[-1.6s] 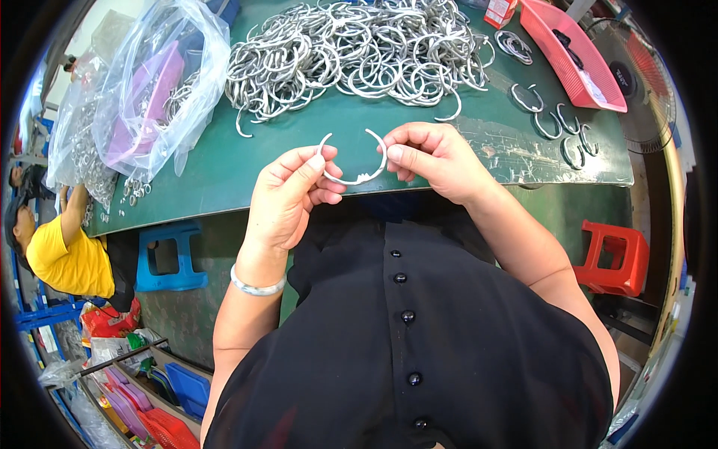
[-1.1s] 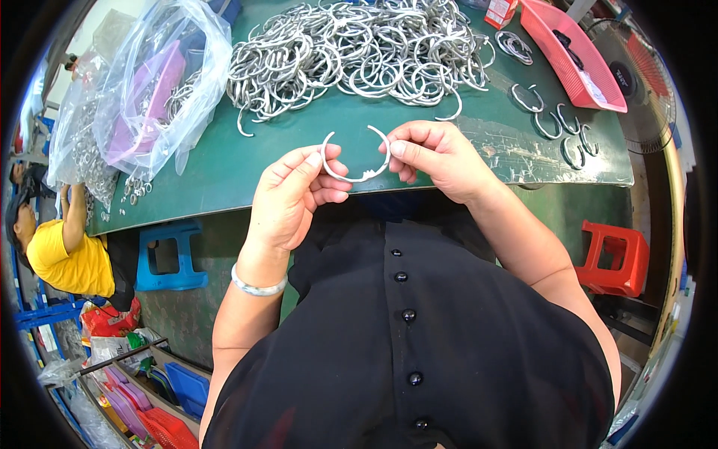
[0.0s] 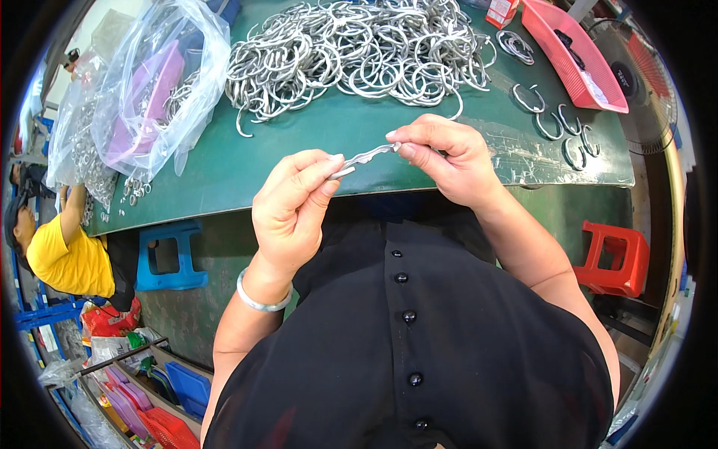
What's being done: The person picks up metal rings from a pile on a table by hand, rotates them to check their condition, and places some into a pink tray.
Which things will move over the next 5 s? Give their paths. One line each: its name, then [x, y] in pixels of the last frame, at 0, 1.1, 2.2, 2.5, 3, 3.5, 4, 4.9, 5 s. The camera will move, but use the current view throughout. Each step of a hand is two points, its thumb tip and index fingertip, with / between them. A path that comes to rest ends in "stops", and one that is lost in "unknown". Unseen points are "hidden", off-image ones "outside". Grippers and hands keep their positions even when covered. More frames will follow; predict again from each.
open silver metal ring: [363, 159] [345, 164] [153, 95] hidden hidden hidden hidden hidden hidden
open silver metal ring: hidden hidden hidden [400, 85] [363, 125] [349, 132] [353, 141] stops
left hand: [331, 181]/[338, 160] [331, 164]/[342, 145] [144, 116]/[154, 107] [221, 122]/[228, 109] [363, 149]/[360, 129] [318, 142]/[330, 137] [319, 145]/[331, 140] stops
right hand: [404, 151]/[394, 141] [378, 182]/[374, 159] [400, 90]/[393, 67] [400, 87]/[394, 75] [375, 139]/[363, 129] [400, 125]/[389, 120] [393, 129]/[382, 134] [395, 133]/[385, 141] [395, 134]/[385, 140]

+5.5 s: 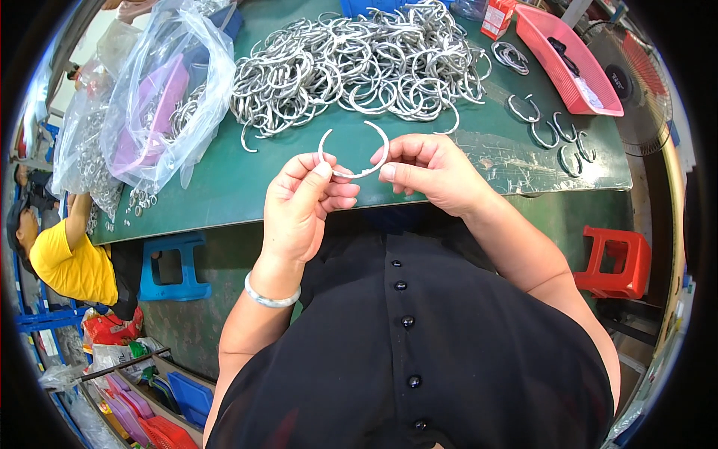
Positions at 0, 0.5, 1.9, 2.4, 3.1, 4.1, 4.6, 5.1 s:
open silver metal ring: [353, 153] [354, 154] [354, 162] [354, 164] [355, 161] [345, 168] [353, 169] [376, 173]
left hand: [322, 163]/[332, 160] [325, 168]/[332, 163] [322, 169]/[333, 170] [317, 167]/[331, 170] [318, 163]/[332, 165] [329, 171]/[346, 167] [326, 169]/[340, 164] [360, 195]/[360, 183]
right hand: [384, 171]/[376, 164] [383, 173]/[376, 169] [387, 163]/[380, 177] [383, 168]/[381, 182] [383, 170]/[380, 181] [371, 198]/[365, 197] [379, 188]/[370, 187] [387, 172]/[376, 179]

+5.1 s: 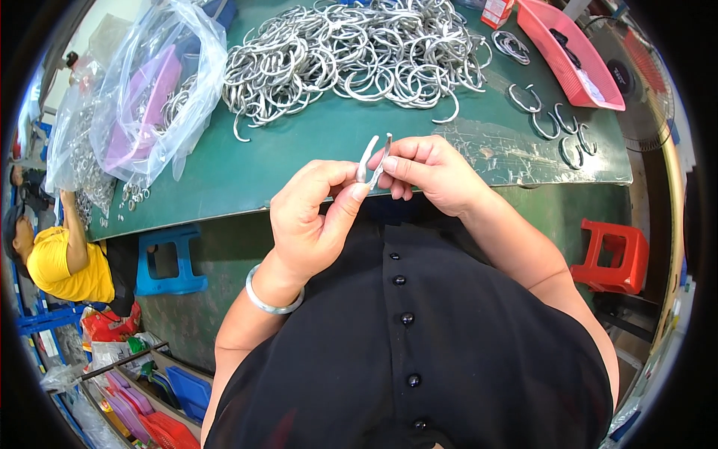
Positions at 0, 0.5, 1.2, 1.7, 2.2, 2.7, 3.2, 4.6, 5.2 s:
open silver metal ring: [374, 162] [145, 95] hidden hidden hidden hidden hidden hidden hidden
open silver metal ring: hidden hidden [394, 102] [364, 156] [355, 156] [356, 160] [357, 161] [368, 165] [371, 163]
left hand: [357, 184]/[357, 172] [155, 112]/[150, 107] [316, 155]/[316, 144] [331, 152]/[351, 153] [319, 158]/[334, 155] [318, 159]/[335, 159] [322, 162]/[337, 161] [335, 178]/[342, 162] [340, 182]/[345, 162]
right hand: [385, 160]/[373, 168] [421, 112]/[418, 100] [414, 117]/[415, 113] [397, 177]/[395, 169] [398, 158]/[391, 132] [392, 155]/[387, 145] [393, 155]/[389, 142] [401, 158]/[392, 146] [406, 160]/[396, 148]

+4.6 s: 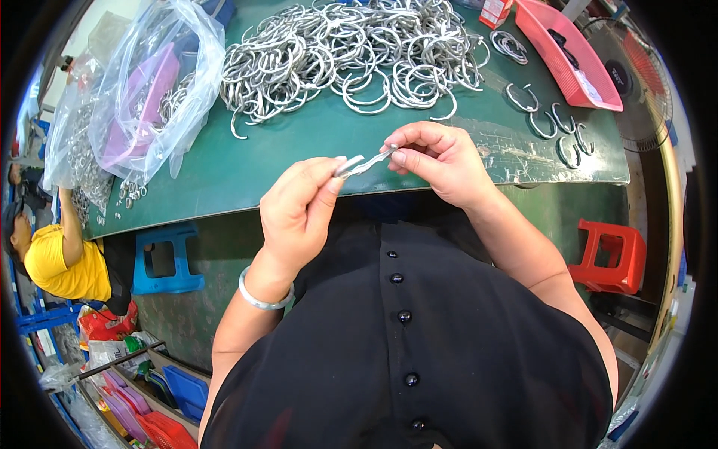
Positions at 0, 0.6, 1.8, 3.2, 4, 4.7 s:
open silver metal ring: [365, 163] [367, 161] [330, 186] [136, 111] hidden hidden
open silver metal ring: hidden hidden hidden [366, 97] [349, 139] [366, 162]
left hand: [332, 175]/[338, 160] [337, 179]/[342, 160] [334, 166]/[346, 161] [136, 109]/[139, 103] [360, 170]/[361, 146] [344, 186]/[353, 181]
right hand: [398, 156]/[388, 144] [402, 158]/[392, 146] [371, 213]/[369, 194] [386, 119]/[379, 105] [377, 160]/[366, 155] [392, 149]/[385, 156]

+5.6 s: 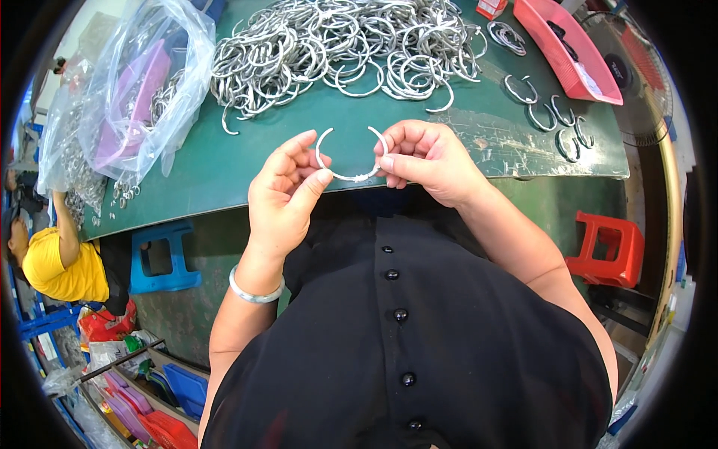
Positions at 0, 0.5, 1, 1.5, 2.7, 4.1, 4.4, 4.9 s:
open silver metal ring: [352, 157] [348, 163] [341, 172] [345, 164] [372, 157] hidden hidden hidden
left hand: [325, 173]/[314, 134] [322, 169]/[326, 144] [328, 169]/[335, 148] [332, 169]/[339, 146] [353, 190]/[345, 164] [233, 139]/[232, 128] [258, 144]/[254, 132] [257, 140]/[255, 131]
right hand: [385, 159]/[379, 153] [382, 177]/[377, 165] [366, 195]/[362, 176] [365, 190]/[363, 173] [388, 154]/[378, 148] [452, 371]/[414, 419] [463, 380]/[420, 427] [445, 425]/outside

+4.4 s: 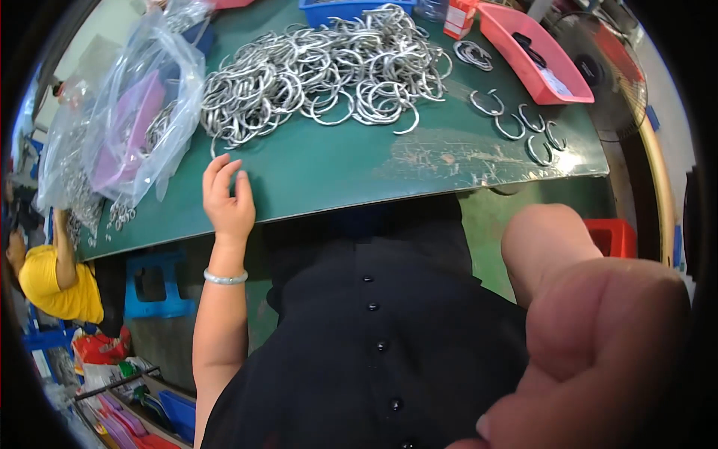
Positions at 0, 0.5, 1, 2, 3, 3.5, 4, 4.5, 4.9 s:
open silver metal ring: hidden hidden hidden hidden hidden hidden [328, 99] [325, 117] [328, 145]
left hand: [245, 171]/[242, 160] [245, 167]/[242, 159] [247, 161]/[245, 156] [242, 156]/[239, 150] [258, 171]/[253, 162] [274, 169]/[274, 159] [315, 124]/[330, 121] [318, 115]/[324, 114] [314, 123]/[313, 119]
right hand: [394, 352]/[354, 394] [387, 403]/[340, 434] [495, 221]/[471, 223] [487, 182]/[469, 172] [482, 175]/[471, 170] [361, 131]/[362, 128] [341, 117]/[339, 117] [357, 123]/[345, 117] [356, 147]/[344, 134]

